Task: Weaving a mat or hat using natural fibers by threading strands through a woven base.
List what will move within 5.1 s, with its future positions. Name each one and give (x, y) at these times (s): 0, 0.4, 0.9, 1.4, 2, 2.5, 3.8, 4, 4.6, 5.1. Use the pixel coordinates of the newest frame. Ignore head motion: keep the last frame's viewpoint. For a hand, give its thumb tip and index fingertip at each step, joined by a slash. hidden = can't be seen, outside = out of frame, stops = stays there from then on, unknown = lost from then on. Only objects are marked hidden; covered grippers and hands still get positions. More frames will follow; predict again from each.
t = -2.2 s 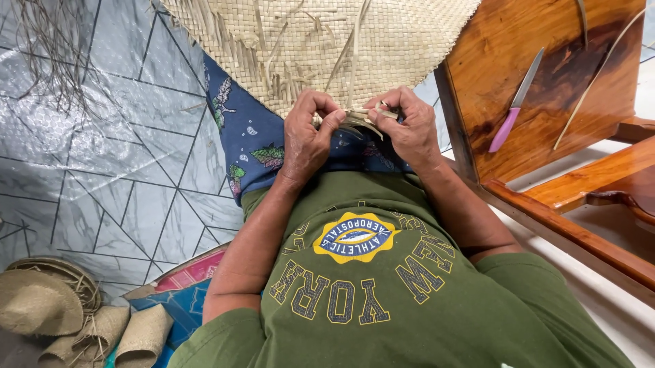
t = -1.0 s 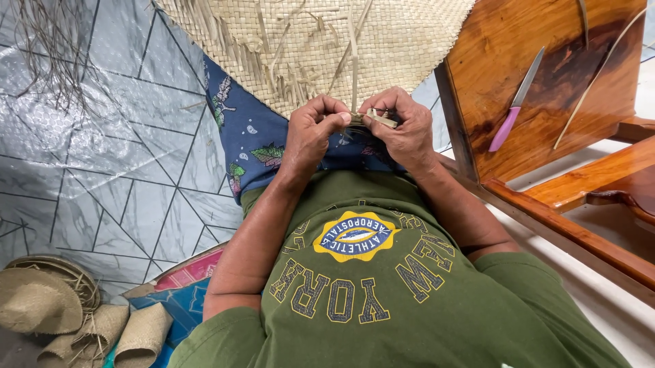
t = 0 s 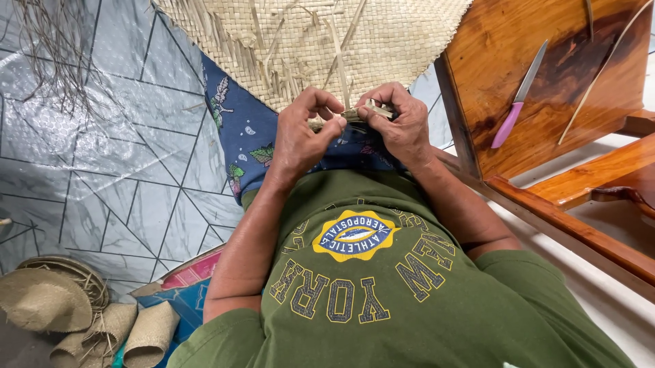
woven straw mat: (321, 41) (320, 42) (320, 43) (319, 43) (317, 40) (305, 38) (310, 27) (310, 30) (313, 32) (335, 15)
long dried fiber strand: (341, 61) (339, 64) (345, 63) (356, 60) (354, 56) (356, 51) (395, 123) (365, 199) (366, 206) (358, 191)
left hand: (346, 120)/(339, 110) (345, 116)/(339, 118) (347, 121)/(341, 103) (343, 111)/(344, 111) (344, 107)/(349, 106) (356, 108)/(351, 103) (367, 109)/(366, 99) (361, 109)/(351, 75) (375, 126)/(369, 111) (351, 109)/(349, 97)
right hand: (360, 110)/(374, 114) (354, 116)/(364, 118) (360, 108)/(372, 113) (358, 110)/(368, 113) (362, 102)/(369, 104) (362, 95)/(367, 100) (358, 116)/(361, 111) (365, 120)/(384, 94) (376, 117)/(393, 94) (390, 112)/(408, 84)

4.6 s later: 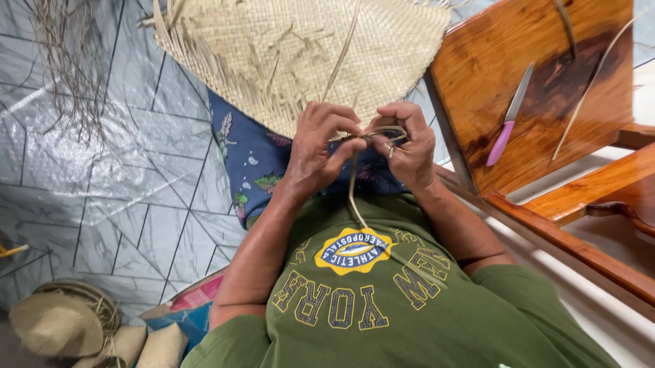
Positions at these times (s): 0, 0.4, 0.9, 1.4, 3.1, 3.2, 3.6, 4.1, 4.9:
woven straw mat: (307, 59) (324, 45) (326, 52) (313, 47) (291, 58) (293, 57) (310, 53) (331, 58) (331, 57)
long dried fiber strand: (360, 217) (352, 202) (350, 207) (369, 203) hidden (375, 41) (351, 44) (326, 63) (317, 70)
left hand: (365, 141)/(360, 128) (342, 127)/(340, 115) (345, 135)/(345, 115) (336, 126)/(338, 113) (334, 124)/(351, 88) (332, 128)/(350, 94) (348, 126)/(358, 84) (358, 112)/(352, 105) (343, 108)/(344, 107)
right hand: (368, 134)/(382, 112) (378, 128)/(393, 102) (389, 145)/(394, 136) outside unknown

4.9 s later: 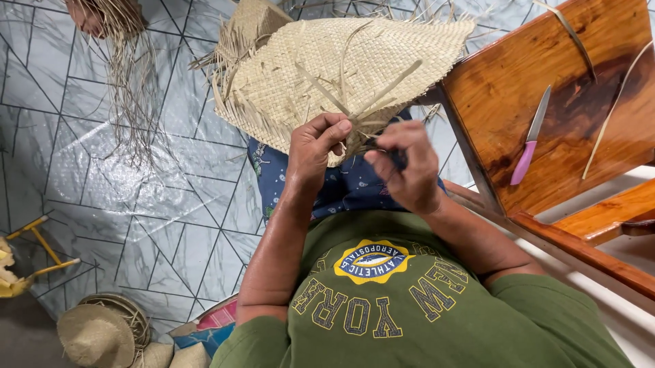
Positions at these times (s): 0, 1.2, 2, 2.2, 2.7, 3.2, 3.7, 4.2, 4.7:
woven straw mat: (336, 78) (337, 78) (329, 77) (328, 72) (319, 75) (320, 78) (316, 77) (321, 75) (323, 74)
long dried fiber strand: (323, 90) (326, 88) (310, 83) (315, 82) (329, 67) (433, 70) (303, 205) (293, 210) (292, 206)
left hand: (347, 123)/(349, 122) (349, 122)/(346, 121) (348, 118)/(340, 113) (351, 120)/(343, 116) (341, 110)/(341, 112) (349, 117)/(342, 110) (324, 109)/(325, 114) stops
right hand: (368, 148)/(377, 138) (339, 170)/(339, 141) (387, 176)/(374, 158) (362, 116)/(359, 104) (341, 112)/(345, 112) (357, 127)/(358, 122) (360, 146)/(343, 139) (360, 140)/(353, 149) (363, 139)/(356, 148)

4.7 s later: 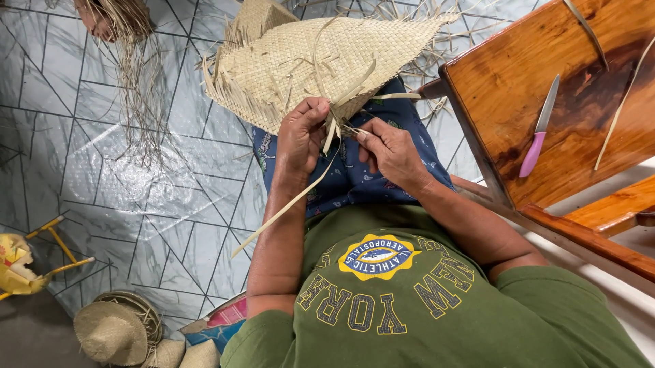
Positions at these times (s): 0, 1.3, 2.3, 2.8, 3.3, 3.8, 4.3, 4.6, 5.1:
woven straw mat: (321, 70) (321, 70) (329, 72) (330, 64) (332, 63) (332, 65) (334, 62) (343, 61) (332, 65)
long dried fiber strand: (293, 202) (339, 205) (345, 207) (345, 208) (347, 206) (337, 217) (334, 244) (314, 190) (324, 158)
left hand: (325, 104)/(326, 109) (323, 110)/(324, 114) (330, 116)/(331, 116) (334, 117)/(334, 115) (334, 116)/(334, 114) (334, 119)/(335, 123) (349, 134)/(345, 134) (345, 163)/(347, 164) (327, 167)/(328, 173)
right hand: (363, 134)/(356, 143) (363, 134)/(358, 144) (364, 136)/(359, 145) (359, 144)/(350, 152) (366, 136)/(356, 141) (366, 132)/(363, 131) (362, 137)/(362, 135) (360, 134)/(361, 134) (356, 135)/(358, 126)

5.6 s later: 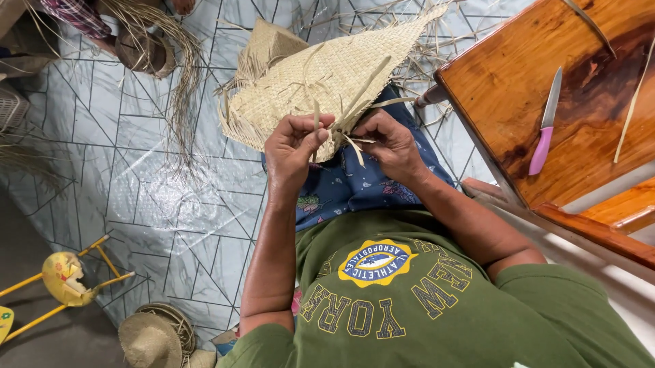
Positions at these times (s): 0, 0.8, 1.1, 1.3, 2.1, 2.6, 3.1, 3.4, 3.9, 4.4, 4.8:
long dried fiber strand: (316, 119) (317, 118) (322, 119) (318, 119) (325, 135) (325, 133) (323, 134) (325, 135) (322, 131) (314, 118) (300, 124)
left hand: (328, 132)/(319, 128) (333, 127)/(320, 130) (334, 130)/(322, 132) (321, 135)/(313, 135) (315, 147)/(309, 152) (314, 145)/(309, 151) (313, 147)/(308, 153) (315, 146)/(311, 154) (319, 138)/(309, 134) (332, 125)/(337, 120) (324, 120)/(330, 112)

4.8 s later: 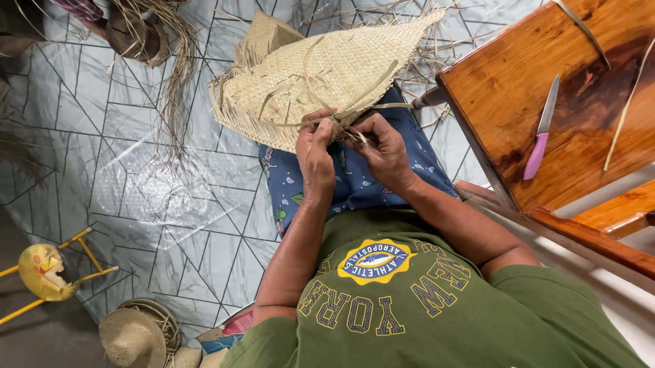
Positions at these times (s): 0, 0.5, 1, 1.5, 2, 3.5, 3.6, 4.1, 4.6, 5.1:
long dried fiber strand: (302, 123) (297, 115) (304, 117) (304, 115) (317, 101) (291, 120) (290, 122) (290, 119) (291, 124) (298, 110)
left hand: (326, 119)/(332, 112) (353, 118)/(339, 123) (325, 113)/(320, 119) (335, 121)/(334, 118) (349, 117)/(330, 122) (339, 119)/(335, 126) (331, 119)/(328, 122) (330, 122)/(326, 127) (336, 126)/(330, 130) (327, 120)/(321, 123)
right hand: (347, 141)/(351, 135) (351, 138)/(356, 135) (347, 140)/(353, 136) (350, 137)/(355, 132) (349, 137)/(353, 137) (350, 142)/(353, 138) (347, 143)/(349, 139) (353, 150)/(354, 142) (349, 144)/(351, 139) (350, 159)/(350, 150)

